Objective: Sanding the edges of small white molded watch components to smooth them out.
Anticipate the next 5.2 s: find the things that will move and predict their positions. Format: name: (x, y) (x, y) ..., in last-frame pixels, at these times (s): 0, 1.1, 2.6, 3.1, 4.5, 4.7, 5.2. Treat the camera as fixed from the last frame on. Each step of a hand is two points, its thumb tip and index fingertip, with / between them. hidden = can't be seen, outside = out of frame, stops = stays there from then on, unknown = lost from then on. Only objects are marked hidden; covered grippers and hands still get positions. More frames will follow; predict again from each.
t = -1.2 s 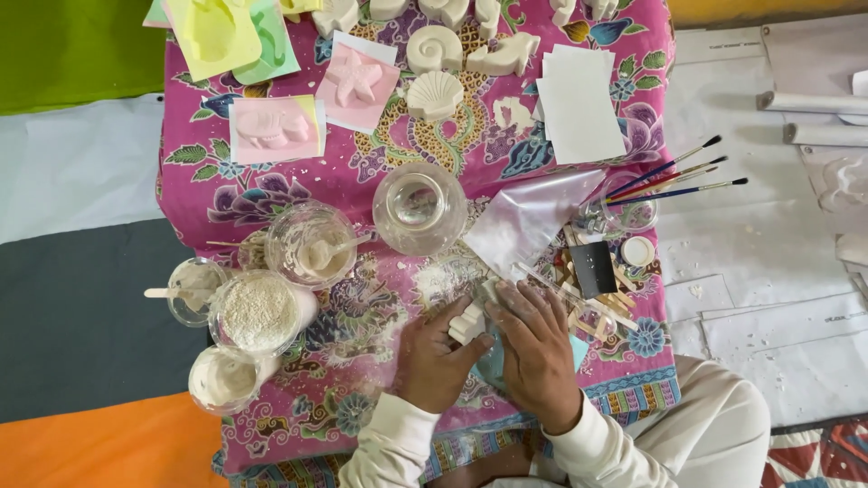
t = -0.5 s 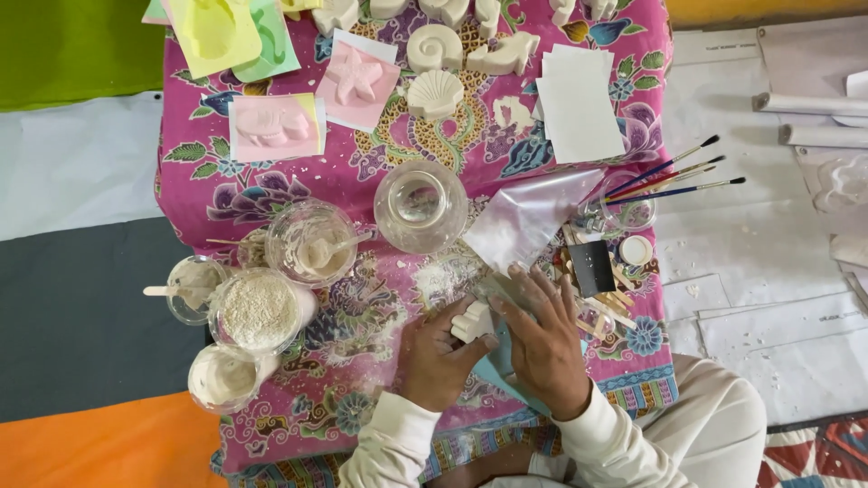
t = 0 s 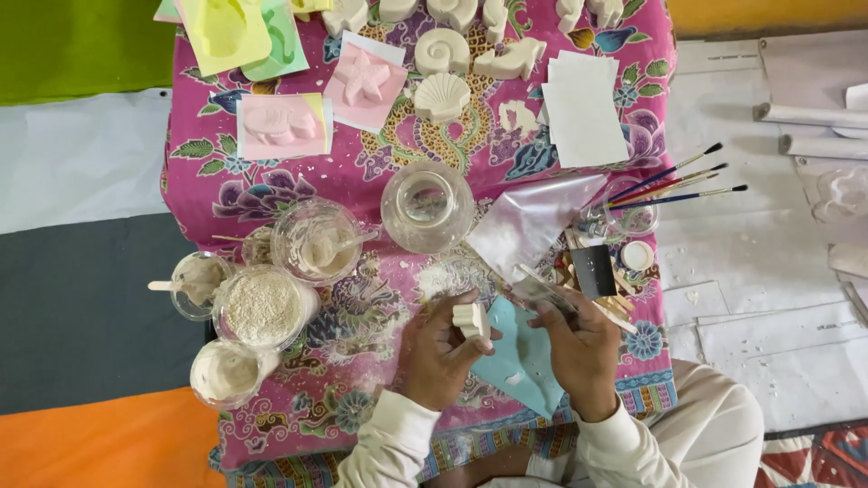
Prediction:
small white molded plaster piece: (469, 321) (476, 320) (481, 323) (468, 317) (477, 306) (472, 308) (480, 307)
gray-green sandpaper piece: (540, 294) (523, 329) (541, 307) (529, 306) (531, 290) (538, 287) (522, 307)
left hand: (493, 343)/(481, 291) (485, 341)/(481, 294) (491, 346)/(485, 302) (446, 316)/(474, 294) (473, 322)/(484, 292) (477, 325)/(479, 291) (497, 342)/(477, 285)
right hand: (546, 307)/(546, 286) (528, 327)/(516, 307) (523, 315)/(525, 308) (527, 311)/(529, 289) (514, 299)/(519, 296) (528, 289)/(529, 288) (516, 310)/(517, 299)

